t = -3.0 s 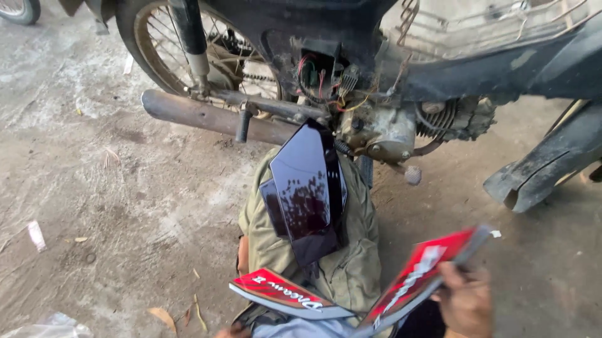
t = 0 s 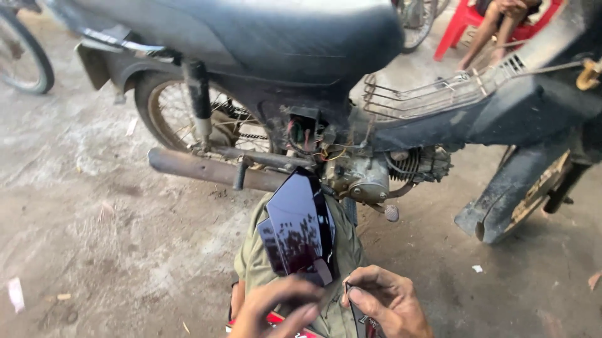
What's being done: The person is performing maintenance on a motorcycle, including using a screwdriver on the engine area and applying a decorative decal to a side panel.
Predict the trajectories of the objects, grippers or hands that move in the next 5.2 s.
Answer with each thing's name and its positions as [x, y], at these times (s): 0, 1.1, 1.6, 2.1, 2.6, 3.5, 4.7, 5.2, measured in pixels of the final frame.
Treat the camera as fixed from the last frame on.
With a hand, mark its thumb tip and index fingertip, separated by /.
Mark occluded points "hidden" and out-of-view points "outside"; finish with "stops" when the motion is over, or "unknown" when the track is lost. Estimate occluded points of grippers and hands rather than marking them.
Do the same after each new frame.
red Dream II decal: [365, 319] [340, 326] [339, 326] [339, 326] [339, 325] [339, 326] [338, 326] [324, 314]
left hand: [322, 307]/[325, 295] [323, 308]/[325, 307] [322, 307]/[324, 309] [321, 307]/[323, 309] [320, 307]/[323, 308] [320, 306]/[323, 307] [319, 307]/[321, 308] [314, 290]/[314, 292]
right hand: [355, 296]/[348, 289] [340, 308]/[339, 310] [340, 308]/[338, 311] [339, 307]/[337, 312] [339, 308]/[337, 311] [337, 307]/[338, 311] [334, 307]/[335, 310] [331, 308]/[327, 298]

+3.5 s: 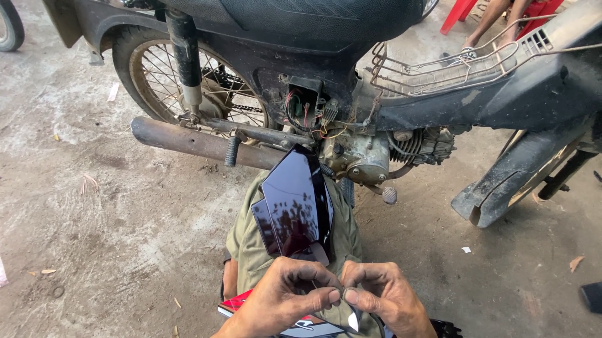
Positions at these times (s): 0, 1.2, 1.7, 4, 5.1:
red Dream II decal: [355, 316] [353, 316] [338, 303] [291, 240] [388, 223]
left hand: [337, 297]/[339, 298] [334, 296]/[335, 297] [328, 278]/[327, 280] [297, 272]/[319, 245] [303, 272]/[288, 222]
right hand: [352, 296]/[352, 300] [349, 296]/[348, 298] [344, 296]/[341, 286] [369, 242]/[363, 235] [329, 237]/[341, 223]

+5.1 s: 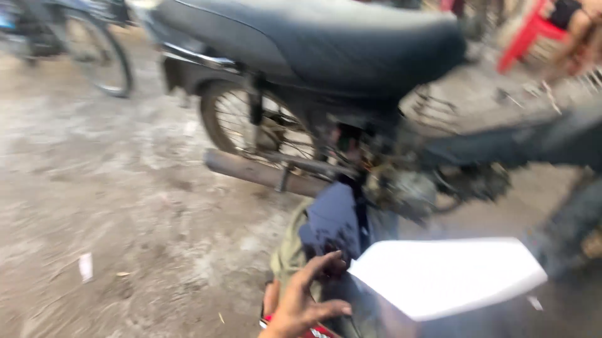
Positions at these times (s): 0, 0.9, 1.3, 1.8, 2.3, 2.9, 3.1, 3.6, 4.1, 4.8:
red Dream II decal: [447, 275] [341, 211] [337, 224] [334, 229] [332, 229] [332, 227] [332, 227] [332, 224] stops
left hand: [350, 310]/[338, 256] [335, 275]/[323, 279] [336, 282]/[327, 287] [334, 284]/[327, 292] [335, 289]/[324, 298] [335, 283]/[328, 291] stops
right hand: [379, 280]/[392, 267] [337, 220]/[347, 234] [336, 219]/[353, 209] [335, 221]/[346, 201] [334, 217]/[337, 197] [333, 218]/[336, 195] stops

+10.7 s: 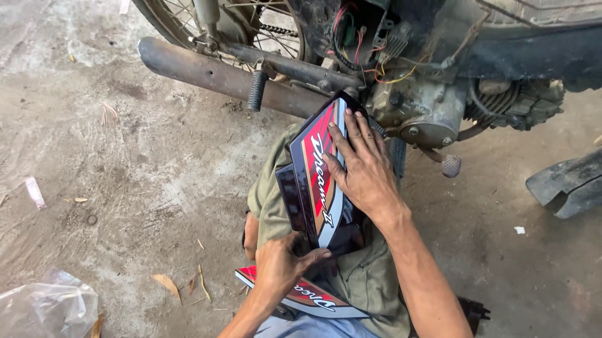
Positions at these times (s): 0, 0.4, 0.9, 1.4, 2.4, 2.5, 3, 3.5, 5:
red Dream II decal: [321, 169] [322, 170] [322, 171] [327, 184] [327, 312] [328, 308] [334, 311] [349, 261] [332, 185]
glossy dark side panel: [321, 176] [321, 176] [321, 176] [327, 194] [328, 175] stops
left hand: [327, 255]/[302, 256] [324, 237]/[301, 256] [328, 256]/[299, 259] [327, 175]/[305, 142] [304, 294]/[308, 268] [313, 283]/[314, 254] [321, 285]/[329, 274] [327, 328]/[315, 216] [334, 255]/[299, 182]
right hand: [325, 158]/[331, 123] [325, 158]/[331, 126] [325, 159]/[331, 124] [330, 150]/[345, 120] outside/[344, 337] outside [356, 333]/[347, 332] [353, 264]/[349, 249] [337, 171]/[339, 160]

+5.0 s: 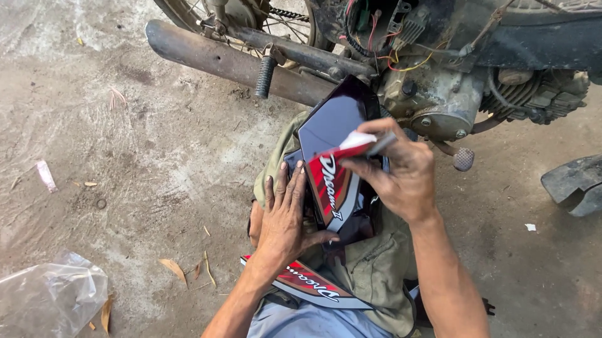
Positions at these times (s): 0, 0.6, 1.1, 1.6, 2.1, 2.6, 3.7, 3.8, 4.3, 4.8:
red Dream II decal: [339, 174] [350, 225] [338, 192] [335, 171] [334, 152] [331, 147] [329, 141] stops
left hand: [338, 244]/[304, 170] [336, 247]/[305, 171] [340, 239]/[308, 173] [339, 232]/[309, 175] [340, 221]/[309, 172] [338, 206]/[311, 171] [351, 203]/[292, 133] [351, 195]/[293, 128] [349, 208]/[302, 134] [339, 160]/[301, 127]
right hand: [343, 159]/[346, 147] [361, 236]/[352, 213] [344, 191]/[348, 175] [343, 162]/[348, 143] [338, 132]/[342, 122] [335, 117]/[342, 116] [331, 107]/[341, 110] [330, 106]/[342, 110] [329, 106]/[341, 109] [329, 102]/[339, 105]

